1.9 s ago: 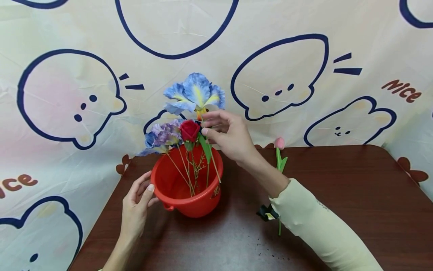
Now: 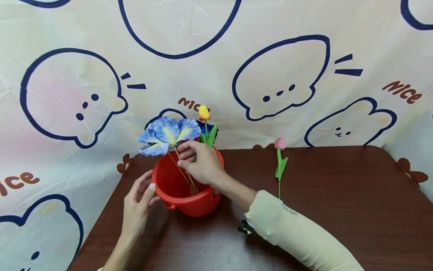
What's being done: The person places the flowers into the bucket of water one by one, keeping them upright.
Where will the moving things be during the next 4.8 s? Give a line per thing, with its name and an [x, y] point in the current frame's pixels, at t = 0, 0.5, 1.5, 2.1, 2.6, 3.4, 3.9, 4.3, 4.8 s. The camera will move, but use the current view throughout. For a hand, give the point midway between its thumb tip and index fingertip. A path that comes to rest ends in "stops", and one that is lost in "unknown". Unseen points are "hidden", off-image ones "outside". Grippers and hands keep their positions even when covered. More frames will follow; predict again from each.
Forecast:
blue and yellow iris flower: [172, 142] [177, 146] [174, 171] stops
right hand: [173, 157] [177, 158] [205, 154] [235, 150] [258, 154] [282, 169] [280, 177] [280, 179] [275, 179]

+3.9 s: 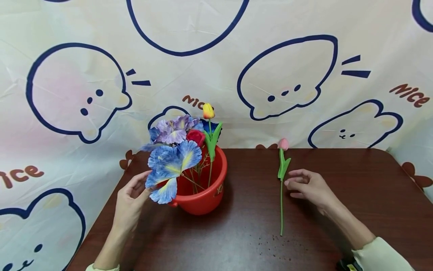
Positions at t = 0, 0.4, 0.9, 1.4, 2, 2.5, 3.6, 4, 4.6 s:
pink tulip with green stem: [281, 178] [281, 178] [281, 178] [281, 178] [281, 179] [275, 172] [264, 142] [253, 130] [237, 115]
right hand: [283, 178] [283, 179] [278, 179] [276, 181] [277, 180] [272, 169] [255, 144] [244, 134] [229, 118]

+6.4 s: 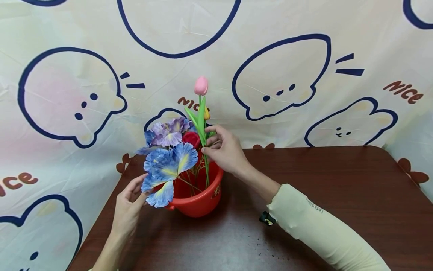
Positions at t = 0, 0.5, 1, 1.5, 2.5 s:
pink tulip with green stem: [203, 137] [206, 153] [211, 152] stops
right hand: [198, 140] [204, 142] [223, 144] [249, 155] unknown

